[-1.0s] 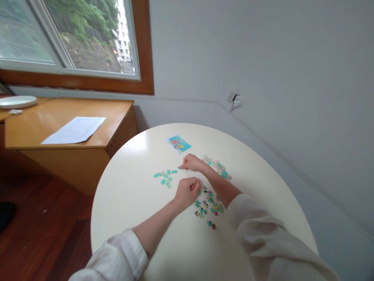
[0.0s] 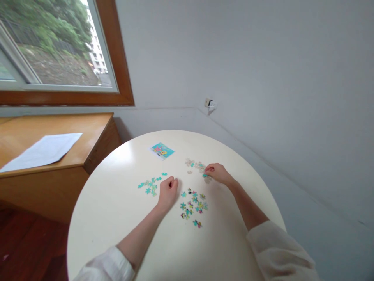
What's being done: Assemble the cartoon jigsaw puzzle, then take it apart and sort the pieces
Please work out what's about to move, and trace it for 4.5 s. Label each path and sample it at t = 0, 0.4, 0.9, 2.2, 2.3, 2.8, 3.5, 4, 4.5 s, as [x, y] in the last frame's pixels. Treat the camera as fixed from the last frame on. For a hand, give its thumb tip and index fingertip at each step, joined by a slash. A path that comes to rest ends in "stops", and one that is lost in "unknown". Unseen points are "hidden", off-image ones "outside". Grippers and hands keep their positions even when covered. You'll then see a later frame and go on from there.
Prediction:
teal jigsaw piece: [205, 176] [204, 176] [205, 175] [203, 171] [201, 172] [197, 187] [195, 186] [165, 181] [164, 184]
right hand: [205, 173]/[205, 173] [205, 178]/[204, 178] [206, 178]/[204, 177] [202, 170]/[202, 170] [200, 172]/[201, 172] [196, 186]/[195, 187] [193, 184]/[193, 184] [164, 180]/[166, 180] [162, 182]/[166, 180]

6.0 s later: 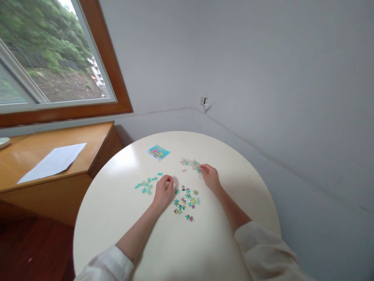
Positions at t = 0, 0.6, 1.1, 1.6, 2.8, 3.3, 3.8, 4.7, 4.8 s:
teal jigsaw piece: [200, 167] [178, 182] [128, 180] [131, 184] [129, 188] stops
pale green jigsaw piece: [184, 170] [184, 170] [184, 170] [184, 170] [184, 170] [187, 173] [189, 174] [173, 191] [172, 192]
left hand: [172, 180]/[173, 184] [178, 183]/[177, 189] [129, 177]/[129, 184] [129, 182]/[129, 191] [130, 185]/[126, 194] [123, 181]/[121, 191] [127, 180]/[125, 189] [174, 191]/[172, 198] [174, 192]/[170, 200]
right hand: [199, 167]/[198, 169] [182, 181]/[178, 181] [199, 171]/[196, 170] [199, 171]/[196, 169] [190, 175]/[186, 172] [189, 177]/[185, 175] [191, 174]/[187, 175] [176, 192]/[173, 193] [175, 194]/[172, 195]

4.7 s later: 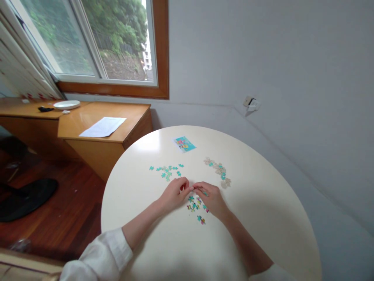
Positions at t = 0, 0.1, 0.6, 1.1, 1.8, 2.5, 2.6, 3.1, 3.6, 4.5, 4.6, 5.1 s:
pale green jigsaw piece: [191, 187] [190, 186] [157, 170] [157, 173] hidden hidden hidden hidden hidden hidden hidden hidden
multicolored jigsaw piece: hidden hidden hidden hidden hidden hidden hidden hidden [227, 173] [210, 180] [210, 180] [207, 183]
left hand: [192, 187]/[188, 192] [191, 188]/[186, 193] [159, 168]/[156, 175] [157, 172]/[153, 176] [159, 173]/[153, 176] [157, 168]/[152, 173] stops
right hand: [194, 188]/[191, 188] [192, 190]/[189, 190] [215, 176]/[213, 175] [216, 176]/[215, 174] [226, 177]/[226, 173] [225, 177]/[225, 175] [224, 177]/[225, 175] [224, 177]/[225, 175] [228, 174]/[226, 173] [211, 179]/[207, 175] [211, 179]/[207, 175] [208, 181]/[204, 183]

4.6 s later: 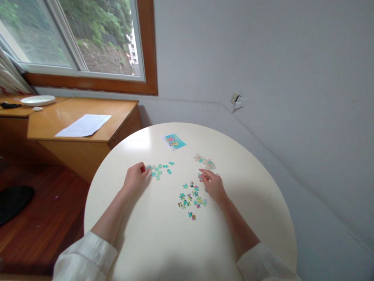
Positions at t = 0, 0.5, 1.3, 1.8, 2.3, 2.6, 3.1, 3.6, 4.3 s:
teal jigsaw piece: [211, 173] [211, 173] [211, 173] [211, 173] [211, 173] [211, 173] [211, 173] [210, 170] [177, 183]
left hand: [148, 169]/[143, 173] [148, 169]/[144, 174] [149, 170]/[145, 174] [151, 170]/[146, 174] [151, 170]/[147, 174] [153, 170]/[149, 175] [155, 171]/[151, 176] [156, 171]/[152, 176] [181, 186]/[177, 191]
right hand: [201, 176]/[197, 172] [198, 178]/[195, 180] [199, 178]/[197, 179] [184, 192]/[181, 178] [181, 195]/[177, 184] [210, 173]/[210, 169] [210, 174]/[211, 171] [209, 171]/[210, 168] [177, 189]/[177, 180]

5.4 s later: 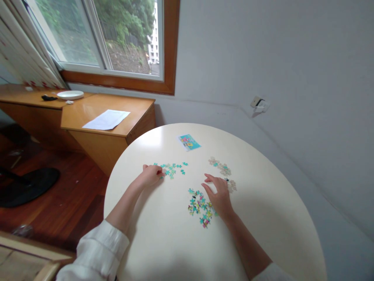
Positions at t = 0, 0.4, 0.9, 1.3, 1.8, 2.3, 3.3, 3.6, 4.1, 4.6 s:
black and teal jigsaw piece: [226, 180] [226, 180] [226, 180] [226, 180] [226, 180] [228, 179] [218, 181] [213, 187] [210, 195] [209, 194]
left hand: [162, 173]/[158, 179] [163, 173]/[157, 179] [161, 168]/[157, 175] [167, 167]/[162, 174] [172, 170]/[167, 178] [172, 171]/[167, 179] [172, 170]/[167, 179] [174, 171]/[169, 179] [176, 172]/[170, 181] [176, 173]/[171, 181]
right hand: [204, 183]/[204, 176] [204, 183]/[204, 176] [229, 177]/[226, 175] [227, 180]/[228, 179] [227, 181]/[227, 178] [227, 181]/[227, 178] [219, 181]/[217, 179] [213, 186]/[211, 186] [208, 191]/[207, 195] [207, 193]/[206, 192]

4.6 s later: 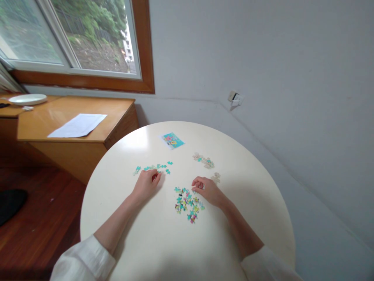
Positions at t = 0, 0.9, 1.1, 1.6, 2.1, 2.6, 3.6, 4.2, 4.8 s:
pale green jigsaw piece: hidden [217, 175] [214, 178] [214, 178] [210, 173] [207, 172] [205, 174] [180, 186] [164, 176]
left hand: [160, 174]/[156, 183] [161, 174]/[156, 184] [161, 174]/[156, 183] [161, 174]/[157, 184] [161, 174]/[156, 183] [161, 174]/[157, 183] [161, 175]/[156, 184] [180, 188]/[177, 197] [163, 177]/[161, 185]
right hand: [193, 189]/[192, 188] [219, 175]/[220, 177] [214, 180]/[215, 179] [213, 180]/[214, 179] [209, 175]/[209, 174] [207, 174]/[206, 173] [206, 174]/[206, 173] [180, 190]/[180, 190] [192, 179]/[193, 180]

